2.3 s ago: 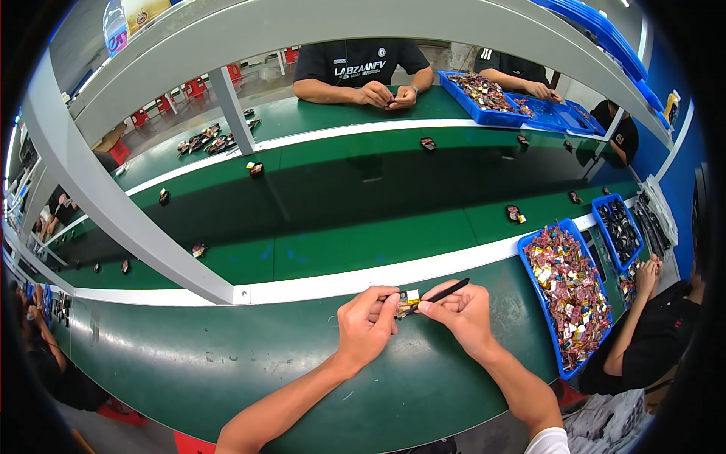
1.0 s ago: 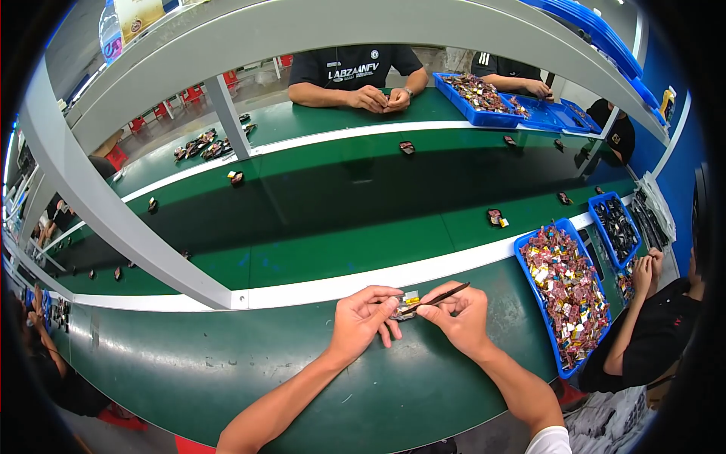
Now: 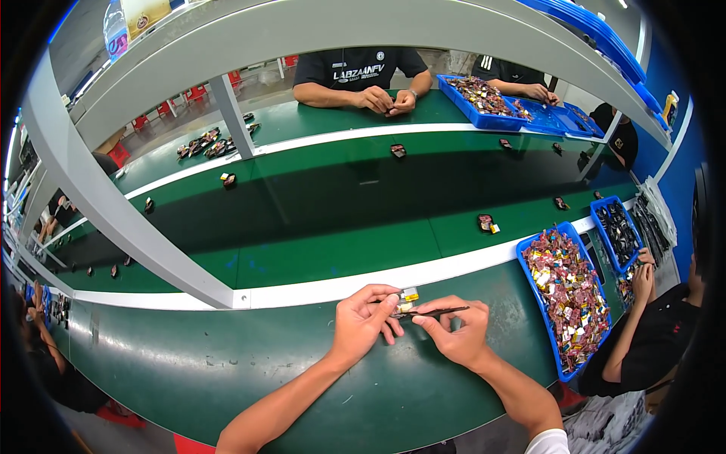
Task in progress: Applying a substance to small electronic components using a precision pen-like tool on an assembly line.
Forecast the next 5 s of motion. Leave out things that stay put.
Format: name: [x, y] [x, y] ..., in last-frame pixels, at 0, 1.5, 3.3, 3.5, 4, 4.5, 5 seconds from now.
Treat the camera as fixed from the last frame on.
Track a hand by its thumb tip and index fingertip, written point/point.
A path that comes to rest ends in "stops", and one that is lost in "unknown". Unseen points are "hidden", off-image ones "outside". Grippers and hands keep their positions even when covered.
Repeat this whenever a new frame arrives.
black pen-like tool: [434, 312] [433, 315] [435, 301] [448, 285] stops
small electronic component with yellow-silver battery: [405, 302] [408, 302] [279, 239] stops
small electronic component with yellow-silver battery: [488, 224] [488, 224] [464, 237] [461, 256] [428, 291] stops
left hand: [394, 298]/[399, 291] [398, 296]/[399, 295] [424, 238]/[418, 237] [408, 252]/[404, 251] [404, 289]/[403, 283] stops
right hand: [419, 316]/[424, 309] [419, 318]/[420, 315] [424, 307]/[429, 301] [432, 291]/[436, 285] [431, 296]/[437, 290] [433, 293]/[435, 286] [430, 296]/[431, 290]

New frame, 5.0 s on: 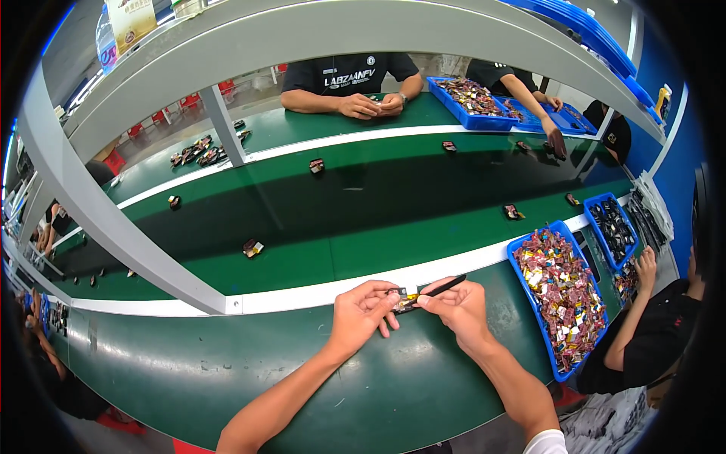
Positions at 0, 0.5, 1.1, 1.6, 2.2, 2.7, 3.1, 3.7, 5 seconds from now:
black pen-like tool: [436, 292] [439, 298] [439, 300] [437, 299] [436, 298] [435, 300] [439, 298] [436, 301] [430, 314]
right hand: [421, 299]/[422, 293] [420, 302]/[426, 296] [420, 303]/[424, 296] [421, 303]/[425, 297] [420, 301]/[424, 295] [419, 304]/[423, 299] [422, 302]/[425, 297] [418, 305]/[422, 300] [413, 314]/[415, 311]

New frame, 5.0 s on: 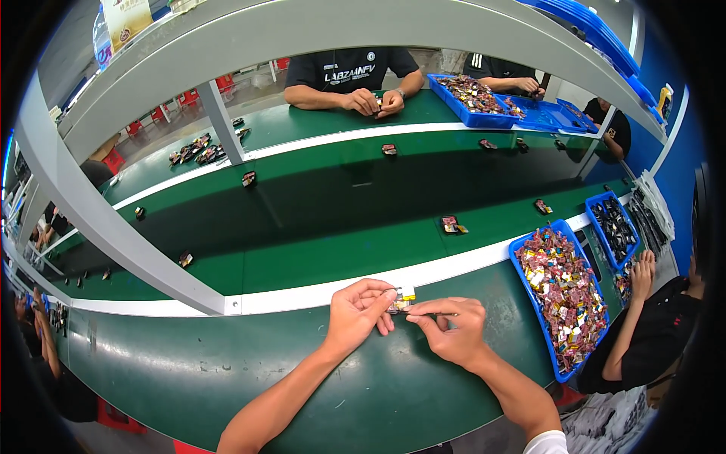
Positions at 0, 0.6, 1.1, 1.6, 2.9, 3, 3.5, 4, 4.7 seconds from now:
black pen-like tool: [431, 314] [432, 304] [432, 306] [428, 297] [432, 295] stops
small electronic component with yellow-silver battery: [402, 300] [379, 276] [266, 235] stops
small electronic component with yellow-silver battery: [453, 226] [453, 226] [453, 226] [433, 242] [401, 295] stops
left hand: [392, 293]/[395, 292] [371, 268]/[372, 269] [394, 214]/[392, 209] [417, 234]/[412, 233] [392, 292]/[395, 286] stops
right hand: [414, 314]/[416, 311] [416, 303]/[419, 299] [415, 305]/[419, 302] [414, 302]/[418, 294] [419, 303]/[425, 296] [422, 298]/[426, 291] [423, 299]/[429, 290] [420, 303]/[427, 296] [420, 304]/[425, 297]

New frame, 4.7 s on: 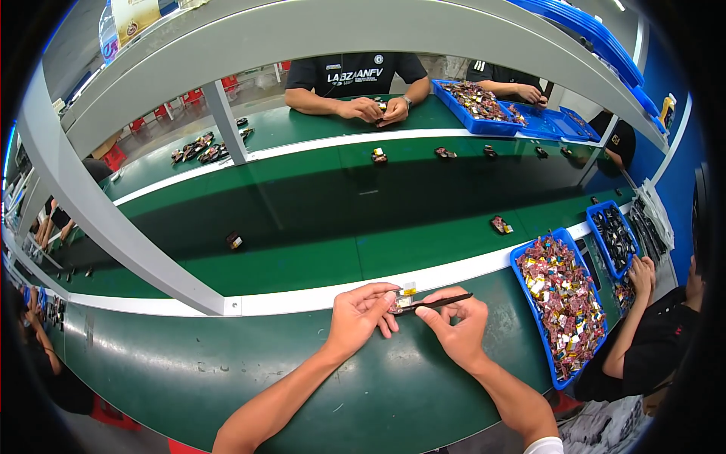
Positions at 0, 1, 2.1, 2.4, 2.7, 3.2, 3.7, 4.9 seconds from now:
black pen-like tool: [438, 303] [431, 324] [421, 324] [424, 320] [422, 315] [437, 301] stops
small electronic component with yellow-silver battery: [403, 299] [402, 299] [276, 250] stops
small electronic component with yellow-silver battery: [501, 225] [501, 225] [463, 236] [453, 233] [421, 239] [398, 302] [397, 305] [401, 308]
left hand: [392, 295]/[400, 289] [400, 303]/[401, 292] [467, 226]/[458, 223] [457, 225]/[448, 227] [420, 232]/[418, 234] [392, 302]/[394, 294] [388, 301]/[392, 295] [394, 305]/[398, 298]
right hand: [421, 309]/[426, 302] [416, 318]/[417, 320] [410, 318]/[412, 314] [411, 317]/[414, 312] [411, 317]/[417, 313] [421, 307]/[427, 299] [416, 312]/[422, 304] [417, 311]/[422, 305]

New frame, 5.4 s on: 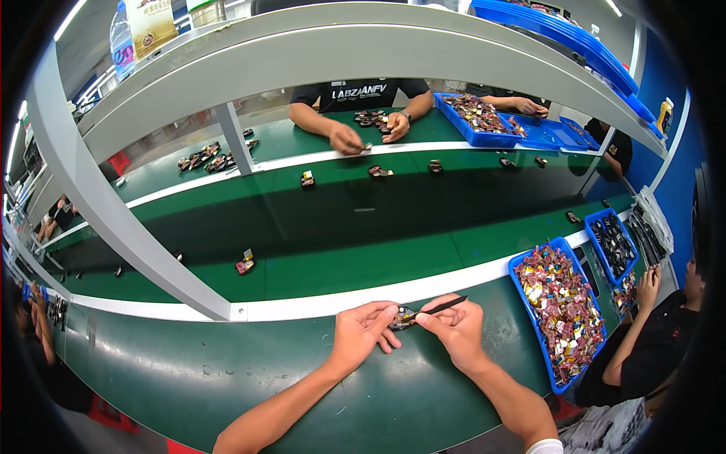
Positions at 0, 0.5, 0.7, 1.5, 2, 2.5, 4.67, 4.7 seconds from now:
black pen-like tool: [436, 310] [431, 316] [431, 317] [430, 319] [426, 326] [426, 328] [405, 321] [405, 321]
small electronic component with yellow-silver battery: [403, 317] [401, 312] [401, 312] [399, 313] [399, 316] [398, 315] [328, 263] [328, 263]
left hand: [394, 311]/[398, 307] [390, 308]/[394, 302] [390, 309]/[393, 301] [387, 310]/[392, 303] [390, 311]/[395, 304] [395, 315]/[397, 305] [386, 329]/[387, 323] [388, 329]/[388, 323]
right hand: [420, 316]/[425, 308] [415, 320]/[421, 314] [415, 320]/[420, 315] [416, 323]/[421, 319] [413, 328]/[416, 326] [411, 329]/[413, 327] [405, 321]/[403, 316] [405, 321]/[404, 316]

